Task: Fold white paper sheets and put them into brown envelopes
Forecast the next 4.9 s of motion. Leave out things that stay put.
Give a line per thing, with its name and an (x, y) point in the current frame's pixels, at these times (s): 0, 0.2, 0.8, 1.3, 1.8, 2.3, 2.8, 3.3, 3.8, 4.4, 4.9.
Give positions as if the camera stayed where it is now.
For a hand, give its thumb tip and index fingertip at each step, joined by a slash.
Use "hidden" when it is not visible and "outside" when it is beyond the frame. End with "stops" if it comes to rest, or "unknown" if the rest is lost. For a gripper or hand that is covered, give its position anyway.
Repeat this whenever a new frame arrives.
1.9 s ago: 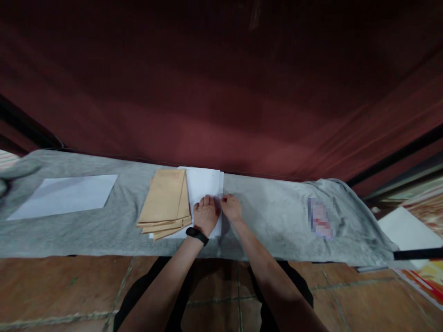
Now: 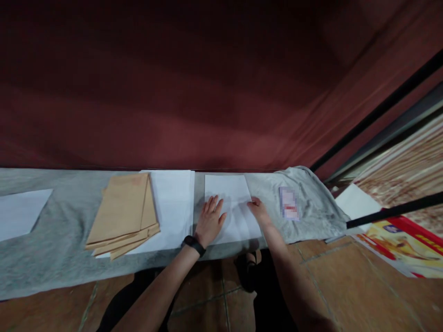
left hand: (224, 214)/(223, 202) (233, 216)/(235, 203) (214, 208)/(210, 196) (232, 186)/(230, 178) (217, 194)/(213, 182) (227, 226)/(227, 210) (225, 230)/(222, 213) (227, 204)/(227, 194) (226, 191)/(224, 182) (224, 185)/(219, 176) (225, 210)/(224, 197)
right hand: (247, 202)/(247, 200) (236, 200)/(235, 192) (243, 197)/(246, 188) (233, 190)/(233, 182) (243, 193)/(249, 185) (231, 219)/(234, 206) (250, 217)/(254, 205) (232, 203)/(232, 194) (239, 191)/(241, 184) (233, 187)/(239, 180) (232, 196)/(236, 187)

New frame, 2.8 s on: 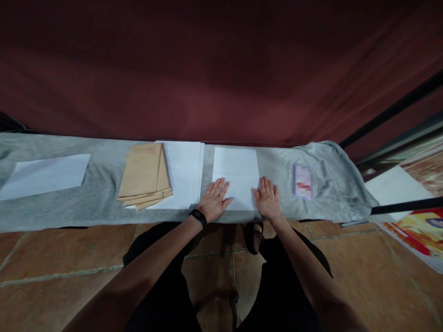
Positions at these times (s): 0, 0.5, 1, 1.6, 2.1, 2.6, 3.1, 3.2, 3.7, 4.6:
left hand: (230, 200)/(228, 185) (234, 177)/(235, 167) (234, 165)/(233, 156) (232, 159)/(229, 150) (231, 183)/(231, 170) (229, 193)/(225, 179) (229, 196)/(221, 180) (229, 196)/(221, 180) (233, 190)/(232, 175) (219, 172)/(215, 166)
right hand: (255, 191)/(262, 180) (238, 176)/(239, 167) (247, 165)/(251, 158) (242, 161)/(249, 154) (238, 170)/(244, 161) (237, 187)/(244, 175) (248, 191)/(255, 179) (250, 192)/(256, 179) (243, 182)/(245, 172) (258, 175)/(259, 173)

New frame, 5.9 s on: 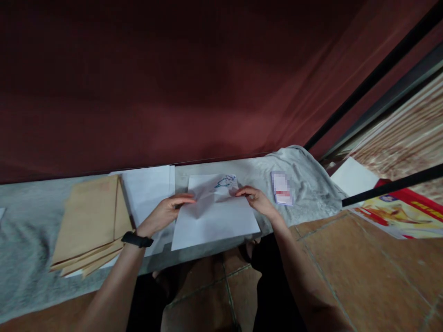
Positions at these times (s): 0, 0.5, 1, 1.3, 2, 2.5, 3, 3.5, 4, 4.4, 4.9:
white paper sheet: (215, 210) (212, 215) (211, 200) (216, 200) (214, 200) stops
left hand: (193, 210)/(195, 205) (191, 224)/(199, 217) (195, 204)/(191, 197) (195, 206)/(189, 189) (212, 207)/(211, 191) (207, 204)/(194, 191) (216, 212)/(215, 196) (215, 214)/(211, 198) (211, 210)/(207, 195) (210, 208)/(205, 193) (195, 202)/(187, 189)
right hand: (239, 200)/(235, 197) (234, 216)/(225, 208) (236, 200)/(237, 204) (241, 199)/(240, 201) (213, 201)/(214, 189) (229, 193)/(236, 182) (213, 203)/(214, 190) (224, 200)/(230, 186) (226, 198)/(230, 184) (217, 200)/(221, 186) (225, 196)/(233, 184)

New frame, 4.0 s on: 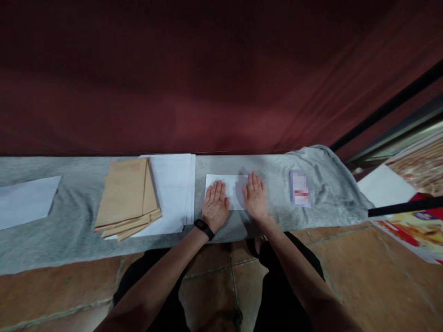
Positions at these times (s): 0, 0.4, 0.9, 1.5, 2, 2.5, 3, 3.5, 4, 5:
white paper sheet: (230, 192) (231, 192) (229, 192) (231, 191) (232, 176) (229, 188) (228, 191) (229, 183) (229, 184) (230, 193)
left hand: (227, 200)/(224, 185) (226, 198)/(223, 184) (213, 191)/(206, 177) (215, 188)/(212, 190) (207, 179)/(207, 168) (212, 188)/(220, 181) (207, 201)/(217, 199) (212, 188)/(213, 184) (217, 188)/(215, 188) (216, 183)/(221, 181)
right hand: (243, 190)/(247, 178) (233, 191)/(238, 179) (241, 189)/(250, 178) (224, 205)/(228, 187) (246, 187)/(235, 179) (246, 188)/(239, 181) (243, 206)/(234, 200) (241, 190)/(244, 182) (242, 188)/(240, 186) (247, 202)/(247, 207)

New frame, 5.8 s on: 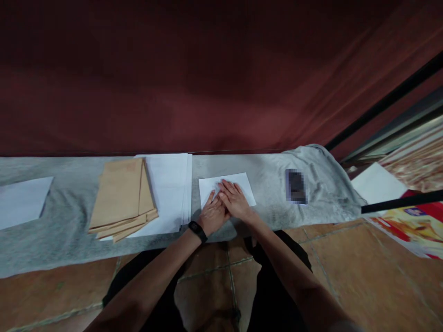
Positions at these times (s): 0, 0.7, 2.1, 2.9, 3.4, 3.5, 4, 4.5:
left hand: (231, 212)/(232, 197) (204, 212)/(216, 203) (217, 192)/(205, 179) (226, 200)/(226, 186) (218, 195)/(214, 181) (217, 193)/(212, 180) (223, 193)/(222, 180) (220, 192)/(209, 179)
right hand: (221, 194)/(218, 186) (233, 190)/(234, 180) (243, 186)/(249, 177) (229, 191)/(231, 180) (242, 190)/(248, 179) (244, 190)/(251, 179) (226, 192)/(227, 181) (237, 189)/(242, 178)

